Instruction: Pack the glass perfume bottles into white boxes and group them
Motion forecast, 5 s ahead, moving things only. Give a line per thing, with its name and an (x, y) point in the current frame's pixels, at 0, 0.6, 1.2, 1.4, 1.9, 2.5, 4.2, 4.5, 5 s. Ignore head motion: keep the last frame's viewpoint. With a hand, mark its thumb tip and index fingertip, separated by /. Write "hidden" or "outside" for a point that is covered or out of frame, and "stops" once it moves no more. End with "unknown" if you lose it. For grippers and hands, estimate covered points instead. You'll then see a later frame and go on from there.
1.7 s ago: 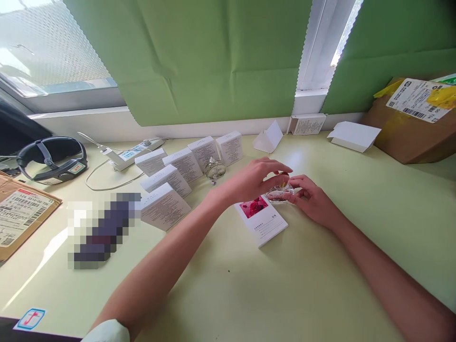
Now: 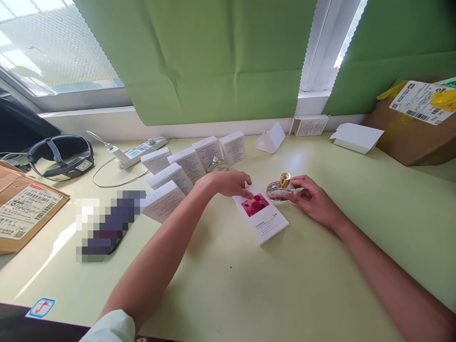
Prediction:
round glass perfume bottle: (281, 192) hidden (273, 139) (270, 143) (310, 145) (298, 162) stops
gold bottle cap: (285, 180) (347, 145) hidden hidden (315, 136) (307, 147) stops
white perfume box with red flower picture: (261, 214) (278, 162) (276, 191) (273, 187) (266, 206) (263, 211) stops
white folded cardboard insert: (270, 139) (270, 139) (270, 139) (270, 139) (270, 139) (270, 139) (278, 170) (287, 169) (293, 180)
left hand: (256, 200)/(251, 189) (259, 169)/(265, 177) (251, 170)/(261, 181) (250, 165)/(261, 177) (248, 173)/(253, 182) (264, 163)/(268, 151) (279, 162)/(272, 131) (277, 167)/(281, 139) (277, 181)/(290, 147)
right hand: (287, 194)/(284, 188) (324, 168)/(316, 165) (300, 137)/(281, 133) (302, 141)/(286, 136) (316, 151)/(309, 151) (316, 166)/(313, 154) (299, 144)/(279, 131) (287, 150)/(280, 129) (283, 163)/(273, 138)

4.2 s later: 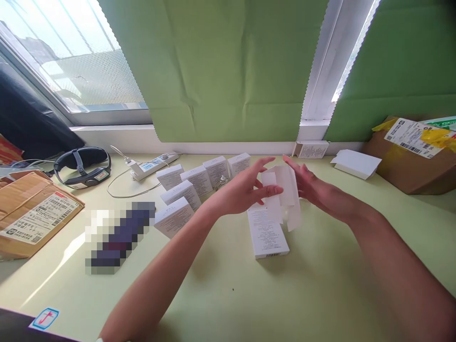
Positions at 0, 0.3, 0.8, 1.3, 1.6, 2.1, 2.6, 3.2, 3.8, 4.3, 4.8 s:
white perfume box with red flower picture: (268, 232) (268, 232) (268, 232) (268, 232) (268, 232) (268, 232) (268, 232) (268, 232) (268, 232) (268, 232) (274, 216)
white folded cardboard insert: (282, 193) (291, 193) (296, 205) (302, 205) (307, 192) (285, 182) (287, 182) (286, 180) (277, 170) (282, 172) (284, 166)
left hand: (283, 188)/(277, 159) (281, 194)/(285, 167) (282, 206)/(293, 175) (280, 200)/(301, 169) (281, 192)/(296, 170) (281, 195)/(280, 190) (281, 190)/(291, 181) (279, 186)/(282, 188) (269, 170)/(276, 167) (271, 181)/(274, 180) (264, 208)/(261, 201)
right hand: (301, 173)/(284, 158) (291, 178)/(284, 157) (287, 189)/(278, 164) (293, 176)/(280, 166) (328, 152)/(294, 153) (292, 193)/(281, 162) (291, 190)/(283, 157) (293, 173)/(281, 160) (296, 183)/(283, 161) (296, 180)/(285, 170) (295, 175)/(284, 164)

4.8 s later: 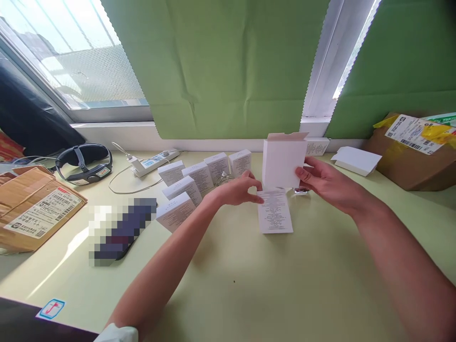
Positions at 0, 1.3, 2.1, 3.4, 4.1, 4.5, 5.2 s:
white perfume box with red flower picture: (274, 211) (282, 209) (282, 210) (277, 213) (279, 199) stops
white folded cardboard insert: (284, 161) (279, 175) (287, 175) (277, 177) (282, 179) (282, 183) (281, 189)
left hand: (264, 203)/(262, 197) (271, 204)/(278, 194) (274, 204)/(280, 189) (273, 192)/(280, 188) (279, 192)/(276, 187) (277, 184)/(277, 185) (275, 194)/(287, 189)
right hand: (295, 170)/(285, 159) (297, 187)/(294, 181) (300, 189)/(296, 177) (292, 195)/(279, 180) (301, 172)/(294, 172) (298, 175)/(297, 180) (293, 186)/(292, 191)

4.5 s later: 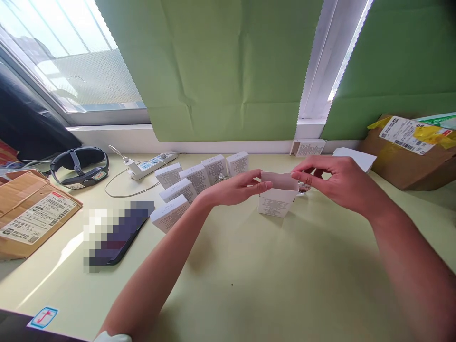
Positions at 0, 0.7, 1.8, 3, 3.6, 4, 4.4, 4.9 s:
left hand: (273, 185)/(274, 186) (273, 195)/(284, 189) (276, 193)/(281, 185) (280, 193)/(285, 180) (281, 196)/(282, 182) (277, 193)/(278, 180) (271, 187)/(275, 177) (271, 184)/(275, 175)
right hand: (294, 175)/(293, 181) (290, 186)/(289, 192) (287, 181)/(284, 184) (289, 181)/(286, 186) (286, 185)/(289, 193) (285, 183)/(286, 184) (285, 178)/(287, 176) (313, 162)/(314, 159)

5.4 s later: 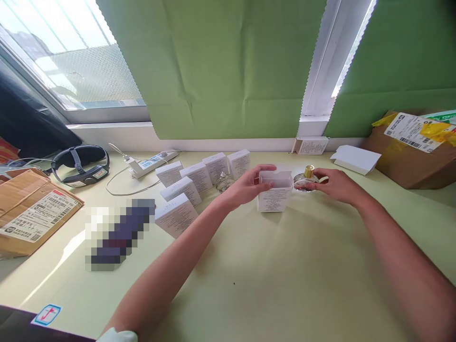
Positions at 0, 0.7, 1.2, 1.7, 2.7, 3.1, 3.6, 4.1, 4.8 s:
round glass perfume bottle: (304, 183) (287, 179) (280, 182) (279, 186) hidden hidden hidden hidden hidden
gold bottle cap: (309, 171) (299, 163) (287, 171) (283, 180) (274, 185) (273, 188) (272, 186) (273, 187) hidden
left hand: (275, 184)/(277, 170) (280, 191)/(286, 171) (283, 192)/(288, 174) (283, 192)/(287, 173) (274, 182)/(279, 174) (276, 185)/(277, 175) (270, 180)/(278, 173) (270, 187)/(278, 178) (268, 193)/(280, 179)
right hand: (304, 182)/(306, 177) (292, 179)/(289, 173) (282, 186)/(293, 188) (285, 180)/(281, 179) (296, 176)/(291, 173) (290, 186)/(288, 193) (287, 186)/(279, 190) (284, 188)/(282, 190) (283, 178)/(273, 184)

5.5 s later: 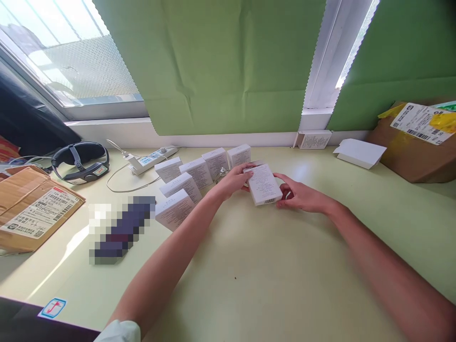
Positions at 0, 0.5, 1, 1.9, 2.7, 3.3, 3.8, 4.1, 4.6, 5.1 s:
white perfume box with red flower picture: (264, 184) (262, 185) (266, 186) (269, 183) (266, 182) (269, 183) (266, 187) (266, 189) (272, 181) (281, 186)
left hand: (255, 172)/(258, 167) (252, 173)/(257, 170) (258, 176)/(265, 175) (265, 178)/(271, 189) (263, 180)/(272, 187) (261, 184)/(267, 189) (255, 177)/(257, 182) (256, 179)/(258, 183) (262, 168)/(263, 158) (276, 176)/(285, 168)
right hand: (278, 206)/(270, 176) (277, 198)/(263, 177) (280, 191)/(269, 179) (284, 180)/(277, 184) (283, 182)/(270, 177) (281, 183)/(268, 171) (278, 195)/(264, 181) (278, 196)/(265, 185) (283, 189)/(274, 174) (288, 178)/(287, 169)

